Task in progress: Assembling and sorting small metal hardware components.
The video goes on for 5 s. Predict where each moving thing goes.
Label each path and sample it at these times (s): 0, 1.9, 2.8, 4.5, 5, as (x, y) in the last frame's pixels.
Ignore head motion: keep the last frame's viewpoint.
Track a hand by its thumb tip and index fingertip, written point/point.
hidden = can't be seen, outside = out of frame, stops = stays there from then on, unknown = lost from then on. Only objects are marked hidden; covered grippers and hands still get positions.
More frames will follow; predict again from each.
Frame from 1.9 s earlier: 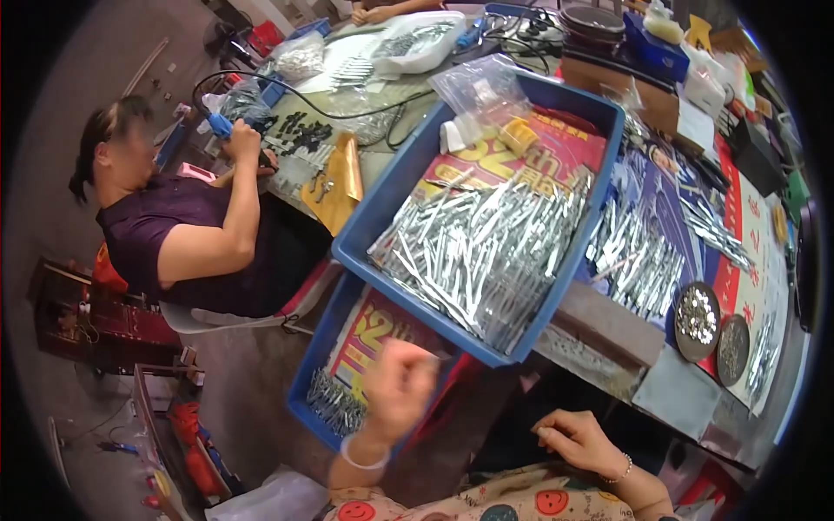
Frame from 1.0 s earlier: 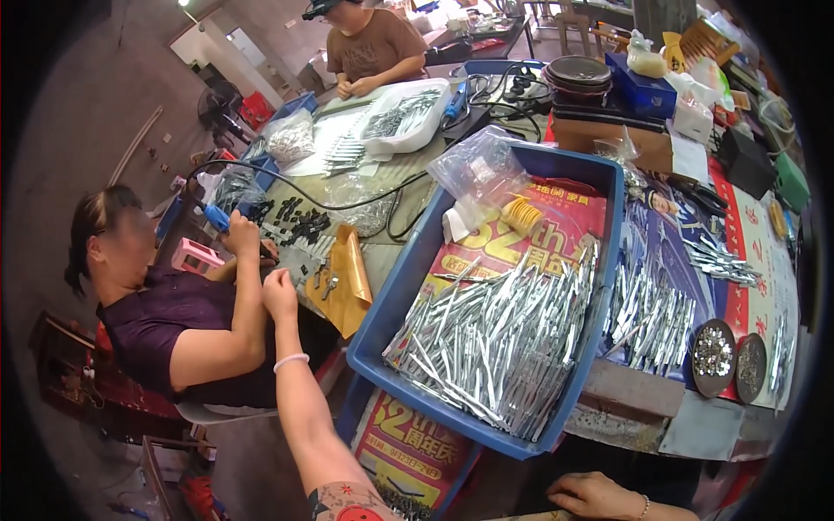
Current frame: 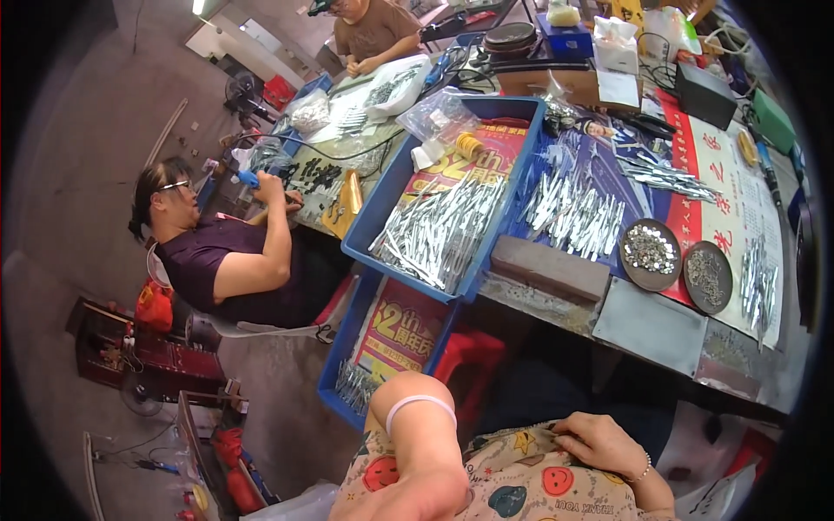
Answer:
flat silver metal strip: hidden hidden hidden (609, 383) (626, 385)
left hand: outside outside (692, 201)/(692, 196) (607, 378)/(611, 375) (635, 369)/(644, 369)
right hand: (563, 442)/(561, 430) (609, 422)/(607, 410) (678, 366)/(685, 361) unknown

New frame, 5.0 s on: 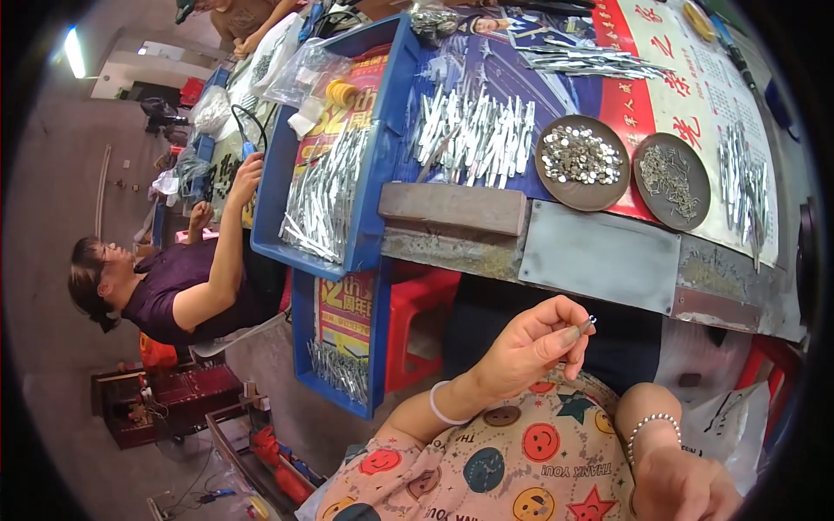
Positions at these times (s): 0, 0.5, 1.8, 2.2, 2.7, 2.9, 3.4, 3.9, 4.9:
blue lidded box: hidden hidden outside outside outside (553, 79) (637, 259) (615, 261) (594, 264)
small knotted plastic bag: hidden hidden outside outside outside (554, 9) (670, 278) (547, 298) (525, 271)
flat silver metal strip: (585, 324) (585, 323) hidden hidden hidden (627, 100) stops
left hand: (571, 331)/(587, 327) (572, 327)/(584, 322) outside outside outside (535, 101)/outside (616, 310)/(680, 245) (538, 371)/(528, 243) (559, 335)/(505, 237)

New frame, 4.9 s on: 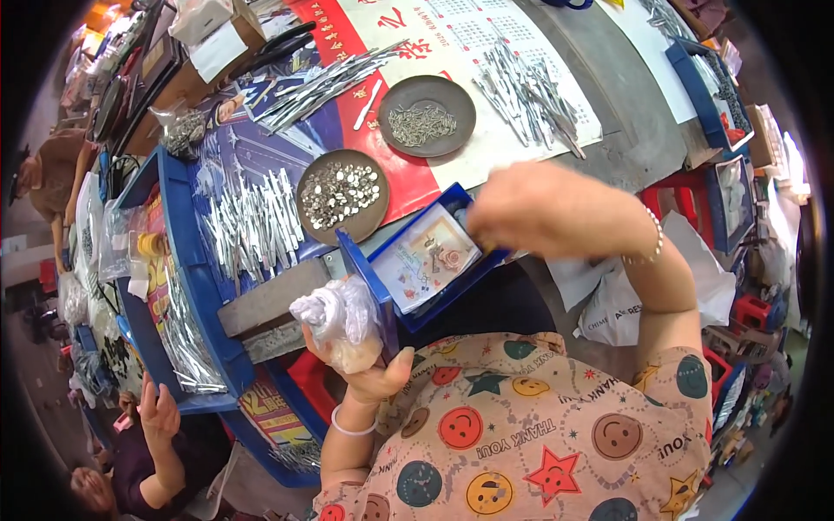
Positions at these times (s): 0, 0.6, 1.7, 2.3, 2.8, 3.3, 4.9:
blue lidded box: (414, 264) (415, 264) (421, 261) (416, 236) (377, 245) hidden (457, 225)
small knotted plastic bag: (344, 326) (358, 311) (380, 296) (412, 257) (424, 255) hidden (452, 258)
yellow-handled screwdriver: hidden hidden hidden (521, 204) (117, 349) (116, 414) hidden
left hand: (411, 349)/(313, 310) (419, 333)/(310, 308) (439, 314)/(333, 294) (440, 286)/(378, 247) (446, 281)/(392, 241) (456, 272)/(426, 229) (435, 297)/(450, 225)
right hand: (497, 227)/(489, 215) (496, 259)/(475, 251) (510, 270)/(475, 254) (549, 194)/(521, 164) (109, 347)/(105, 329) (123, 420)/(116, 397) (517, 259)/(515, 227)

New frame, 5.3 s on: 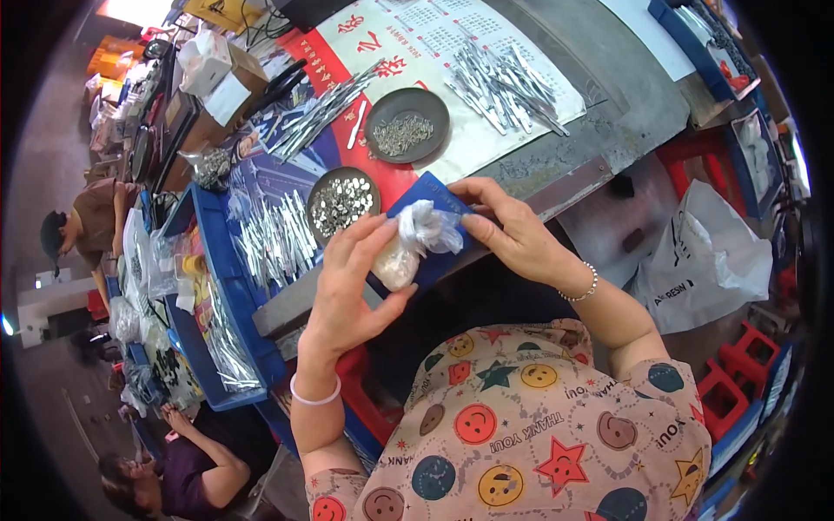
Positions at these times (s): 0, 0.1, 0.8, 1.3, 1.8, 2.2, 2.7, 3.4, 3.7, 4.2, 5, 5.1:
blue lidded box: (424, 228) (425, 230) (414, 238) (419, 240) (424, 245) (247, 188) (160, 112) (169, 106) (171, 102) (170, 119) stops
small knotted plastic bag: (412, 244) (410, 244) (409, 237) (407, 241) (410, 251) (210, 191) (140, 106) (148, 105) (151, 98) (144, 108) stops
left hand: (408, 289)/(395, 224) (408, 293)/(394, 223) (411, 308)/(352, 204) (424, 294)/(364, 215) (421, 298)/(367, 230) (257, 251)/(175, 191) (169, 113)/(126, 118) (178, 103)/(136, 123) (182, 91)/(141, 115) (136, 166)/(122, 187) (123, 155)/(117, 159) (134, 130)/(124, 133)
right hand: (465, 220)/(456, 189) (468, 212)/(454, 188) (457, 214)/(449, 183) (454, 212)/(445, 180) (468, 224)/(452, 184) (466, 227)/(460, 186) (460, 260)/(457, 241) (462, 260)/(456, 246) (469, 253)/(461, 243) (467, 245)/(460, 236) stops

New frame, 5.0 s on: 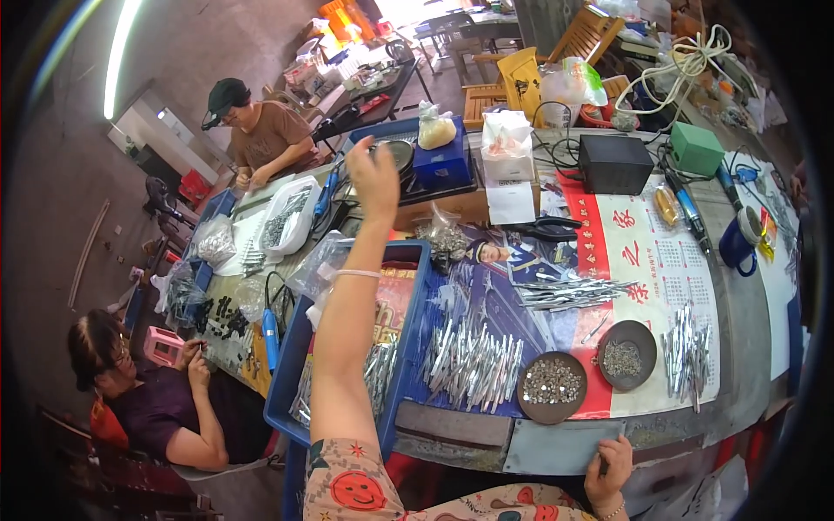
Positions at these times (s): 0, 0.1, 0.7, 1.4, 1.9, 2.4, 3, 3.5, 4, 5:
yellow-handled screwdriver: hidden hidden hidden hidden hidden hidden hidden hidden (239, 390) (333, 476)
left hand: (383, 148)/(369, 142) (422, 145)/(407, 134) (603, 510)/(621, 514) unknown
right hand: (602, 456)/(602, 452) (602, 455)/(603, 451) (608, 446)/(610, 440) (605, 442)/(606, 436) (606, 435)/(608, 431) (609, 439)/(612, 435) (601, 454)/(607, 446) (597, 453)/(602, 446) (603, 454)/(607, 445) (611, 447)/(611, 443)

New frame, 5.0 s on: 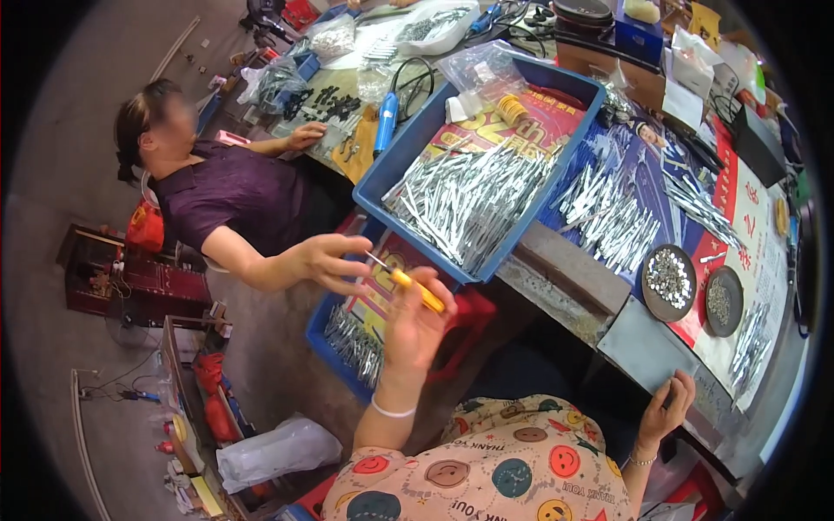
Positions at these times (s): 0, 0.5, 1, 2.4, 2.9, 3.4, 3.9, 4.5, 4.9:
small knotted plastic bag: (641, 9) (641, 9) (641, 9) outside outside outside (634, 3) stops
yellow-handled screwdriver: (410, 285) (638, 374) (694, 365) hidden (627, 23) hidden hidden hidden hidden
left hand: (412, 289)/(431, 274) (618, 390)/(617, 373) (670, 51)/(648, 1) outside (643, 3)/outside (644, 25)/outside (650, 35)/outside (643, 32)/outside (644, 33)/outside
right hand: (671, 385)/(674, 381) (646, 387)/(639, 352) (697, 351)/(682, 350) (648, 36)/(635, 24) (636, 48)/(640, 46) (681, 141)/(681, 128) (698, 302)/(696, 278) (689, 346)/(691, 316) (685, 344)/(684, 315)

